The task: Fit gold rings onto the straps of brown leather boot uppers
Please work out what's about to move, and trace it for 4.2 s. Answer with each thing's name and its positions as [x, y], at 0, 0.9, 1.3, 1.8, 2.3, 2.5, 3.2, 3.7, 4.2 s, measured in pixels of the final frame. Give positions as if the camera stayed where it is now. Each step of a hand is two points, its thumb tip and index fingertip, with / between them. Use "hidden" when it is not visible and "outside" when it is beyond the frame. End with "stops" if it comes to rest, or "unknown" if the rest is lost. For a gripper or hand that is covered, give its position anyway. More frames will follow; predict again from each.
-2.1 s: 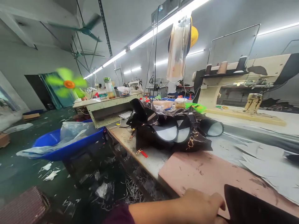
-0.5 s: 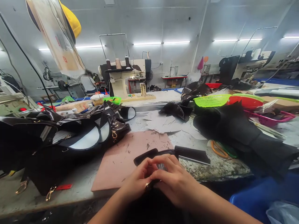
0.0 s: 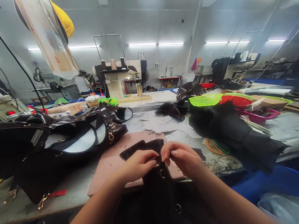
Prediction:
brown leather boot upper: [155, 174] [155, 176] [153, 176] [156, 171] [160, 167] [159, 168] [159, 173] [158, 175] [160, 178]
gold ring: [157, 163] [158, 174] [156, 169] [146, 164] [147, 167] [147, 169] [147, 173] [153, 176] [155, 183]
left hand: [156, 162]/[160, 164] [158, 182]/[156, 171] [160, 173]/[153, 164] [151, 169]/[148, 159] [154, 183]/[158, 189] [150, 174]/[152, 182] [147, 175]/[143, 168] [150, 178]/[148, 174] unknown
right hand: [170, 152]/[166, 159] [160, 168]/[165, 173] [163, 179]/[154, 166] [173, 165]/[168, 163] [174, 162]/[170, 160] [174, 169]/[173, 171] [171, 169]/[172, 172] [163, 176]/[159, 169] [158, 171]/[147, 170]

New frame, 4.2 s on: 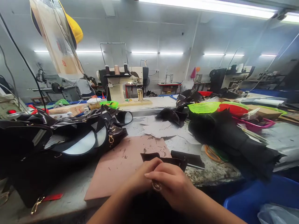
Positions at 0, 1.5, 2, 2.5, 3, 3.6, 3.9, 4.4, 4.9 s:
brown leather boot upper: [161, 180] [160, 179] [164, 184] [167, 185] [167, 184] [168, 184] [167, 184] [163, 183] [163, 185]
gold ring: [156, 185] [159, 172] [160, 175] [162, 178] [163, 181] [163, 182] [163, 183] [161, 178] [161, 178]
right hand: [159, 174]/[149, 172] [168, 188]/[161, 188] [175, 187]/[166, 178] [180, 174]/[182, 173] [174, 179]/[168, 182] [174, 180]/[172, 184] [171, 186]/[171, 184] [166, 180]/[165, 181] [168, 181]/[166, 180]

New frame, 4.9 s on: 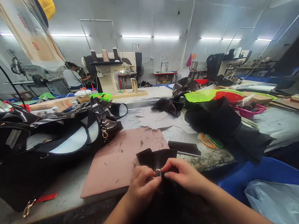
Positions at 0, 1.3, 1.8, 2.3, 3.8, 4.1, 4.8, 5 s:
brown leather boot upper: [161, 180] [160, 177] [160, 174] hidden [135, 155] [135, 155] [138, 161] [138, 161]
gold ring: [158, 172] [157, 177] [151, 182] hidden hidden hidden hidden hidden
narrow black strip: hidden hidden hidden [183, 145] [133, 188] [129, 186] [121, 181] [121, 183]
left hand: [155, 178]/[160, 181] [159, 193]/[167, 195] [160, 151]/[157, 152] unknown
right hand: [165, 175]/[163, 174] [163, 177]/[164, 176] [174, 160]/[174, 159] [177, 148]/[173, 145] [175, 165]/[173, 166] [141, 219]/outside [127, 190]/[128, 191] [127, 188]/[128, 190]

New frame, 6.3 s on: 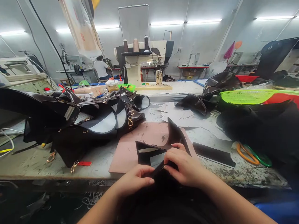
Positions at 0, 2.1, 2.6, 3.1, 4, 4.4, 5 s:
brown leather boot upper: [166, 152] [180, 128] [179, 141] stops
black fabric boot lining: hidden hidden [283, 112] [255, 149] [251, 176] hidden outside
right hand: [167, 165]/[167, 168] [181, 129]/[182, 126] [298, 103]/outside [224, 167]/[219, 164] outside unknown

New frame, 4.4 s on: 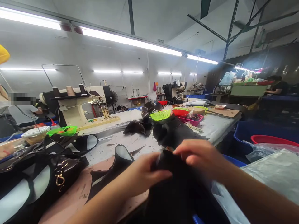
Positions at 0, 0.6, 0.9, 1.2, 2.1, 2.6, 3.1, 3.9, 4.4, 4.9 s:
brown leather boot upper: [112, 171] [112, 171] [112, 171] [112, 171] [112, 171] [112, 171] [112, 171] hidden hidden [58, 221]
black fabric boot lining: [175, 190] [163, 182] [158, 179] [149, 178] [150, 188] [146, 189] [148, 189] [148, 167] [133, 168] [127, 173]
left hand: [173, 176]/[170, 165] [148, 169]/[155, 157] [146, 153]/[144, 151] [139, 154]/[137, 154] [150, 187]/[142, 175] [146, 182]/[141, 172] [146, 185]/[142, 174] unknown
right hand: [182, 156]/[174, 158] [169, 171]/[165, 159] [158, 166]/[157, 145] [161, 191]/[159, 180] [149, 178]/[149, 168] [148, 179]/[145, 169] [144, 176]/[145, 170] [139, 162]/[136, 163] [103, 183]/[106, 181] [108, 187]/[96, 178]

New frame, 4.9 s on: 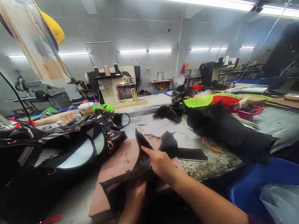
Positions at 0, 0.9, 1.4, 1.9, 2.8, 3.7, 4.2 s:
brown leather boot upper: [133, 174] [127, 182] [177, 182] [197, 170] [189, 169] [179, 171] [180, 173]
black fabric boot lining: [167, 149] [151, 155] [174, 157] [191, 150] [183, 150] [174, 149] [174, 153]
left hand: [146, 176]/[146, 174] [118, 210]/[116, 193] [153, 183]/[169, 178] unknown
right hand: [152, 157]/[140, 147] [120, 223]/[125, 220] [192, 188]/[195, 190] [211, 181]/[212, 185] [204, 174]/[200, 176] [207, 173]/[209, 179] [198, 182]/[199, 186]

